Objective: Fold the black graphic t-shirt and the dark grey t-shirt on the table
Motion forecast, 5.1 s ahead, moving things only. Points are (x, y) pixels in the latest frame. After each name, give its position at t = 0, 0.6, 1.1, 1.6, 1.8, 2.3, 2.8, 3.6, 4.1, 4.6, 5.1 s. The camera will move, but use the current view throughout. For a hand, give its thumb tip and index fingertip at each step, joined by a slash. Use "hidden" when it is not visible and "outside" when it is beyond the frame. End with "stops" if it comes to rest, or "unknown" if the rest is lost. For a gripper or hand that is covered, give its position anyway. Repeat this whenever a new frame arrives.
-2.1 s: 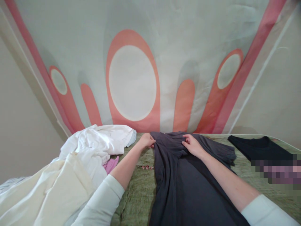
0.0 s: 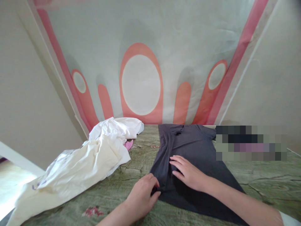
dark grey t-shirt: (190, 160) (192, 162) (193, 162) (193, 163) (194, 163) (195, 167) (191, 165) (188, 163) (188, 163) (191, 166) (191, 166)
left hand: (158, 194)/(158, 190) (180, 196)/(182, 193) (185, 206)/(186, 204) (163, 158)/(167, 156) (161, 152)/(164, 148) (163, 173)/(166, 166) outside/(165, 206) (165, 211)/(163, 214) (168, 224)/(164, 215) (160, 220)/(162, 211) (157, 218)/(161, 215)
right hand: (175, 172)/(169, 163) (175, 197)/(168, 183) (169, 158)/(164, 158) (171, 162)/(165, 174) (175, 196)/(167, 198) (177, 165)/(171, 163) (175, 131)/(178, 132) (182, 127)/(183, 127) (180, 128)/(181, 124) (174, 141)/(175, 138) (178, 142)/(176, 139)

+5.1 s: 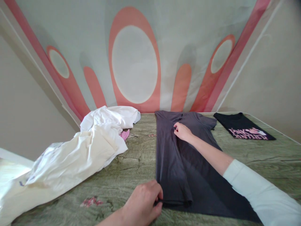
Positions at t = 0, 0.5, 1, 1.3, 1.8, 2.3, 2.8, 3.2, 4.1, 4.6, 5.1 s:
left hand: (157, 205)/(161, 202) (160, 206)/(157, 196) (157, 204)/(157, 204) (155, 204)/(156, 204) (152, 210)/(155, 209) (158, 205)/(162, 203) (150, 210)/(158, 208) (155, 208)/(167, 203) (176, 191)/(173, 188) (187, 191)/(180, 182) (197, 198)/(191, 194)
right hand: (176, 131)/(174, 127) (189, 203)/(186, 196) (193, 199)/(186, 200) (197, 206)/(191, 207) (196, 211)/(190, 210) (189, 209)/(188, 207) (193, 212)/(188, 206) (182, 141)/(182, 143) (174, 130)/(176, 132) stops

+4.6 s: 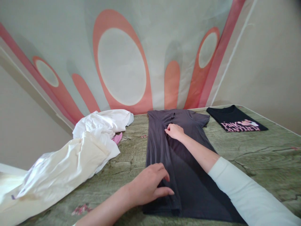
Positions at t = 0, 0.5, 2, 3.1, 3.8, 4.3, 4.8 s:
left hand: (171, 193)/(167, 184) (182, 199)/(178, 195) (151, 190)/(151, 179) (151, 150)/(156, 147) (149, 145)/(149, 143) (146, 158)/(143, 156) (147, 155)/(147, 153)

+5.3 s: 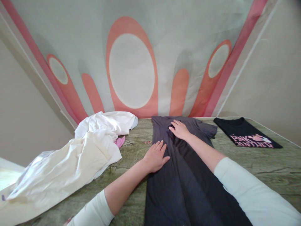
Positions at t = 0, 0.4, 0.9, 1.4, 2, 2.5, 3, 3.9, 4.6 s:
dark grey t-shirt: (186, 163) (182, 161) (182, 162) (183, 162) (183, 162) (184, 165) (184, 165) (185, 162) (185, 156)
left hand: (170, 158)/(167, 146) (166, 153)/(163, 141) (163, 155)/(162, 144) (169, 157)/(168, 146) (169, 160)/(167, 146) (162, 165)/(164, 152) (154, 180)/(159, 164) (157, 182)/(162, 165) (153, 176)/(158, 162)
right hand: (171, 129)/(172, 124) (167, 127)/(168, 123) (171, 161)/(165, 151) (172, 152)/(167, 143) (174, 155)/(167, 147) (187, 170)/(171, 172) (185, 198)/(170, 183) (165, 138)/(167, 131) (166, 158)/(162, 145)

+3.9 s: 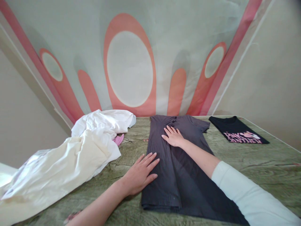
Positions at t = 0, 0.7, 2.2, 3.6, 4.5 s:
left hand: (156, 176)/(160, 161) (152, 171)/(156, 157) (146, 192)/(148, 191) (144, 193)/(145, 190) (137, 183)/(142, 177)
right hand: (163, 135)/(165, 129) (164, 154)/(161, 142) (161, 160)/(156, 158) (154, 147)/(153, 139) (151, 146)/(149, 142)

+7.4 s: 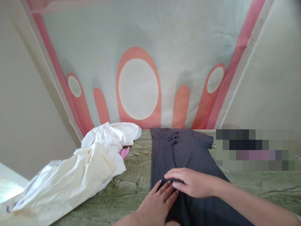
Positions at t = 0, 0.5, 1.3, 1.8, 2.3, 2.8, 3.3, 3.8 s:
dark grey t-shirt: (185, 168) (179, 161) (179, 157) (179, 157) stops
left hand: outside/(180, 193) (175, 202)/(179, 196) (161, 143)/(157, 138) (161, 142)/(155, 137) (160, 142)/(152, 137) (160, 142)/(151, 138) (158, 142)/(157, 136) (160, 142)/(155, 136)
right hand: (176, 189)/(165, 183) (149, 148)/(151, 140) (170, 133)/(171, 133) (172, 131)/(171, 130) (151, 128)/(153, 128) (151, 126)/(152, 127) (145, 133)/(146, 130) (170, 139)/(171, 136)

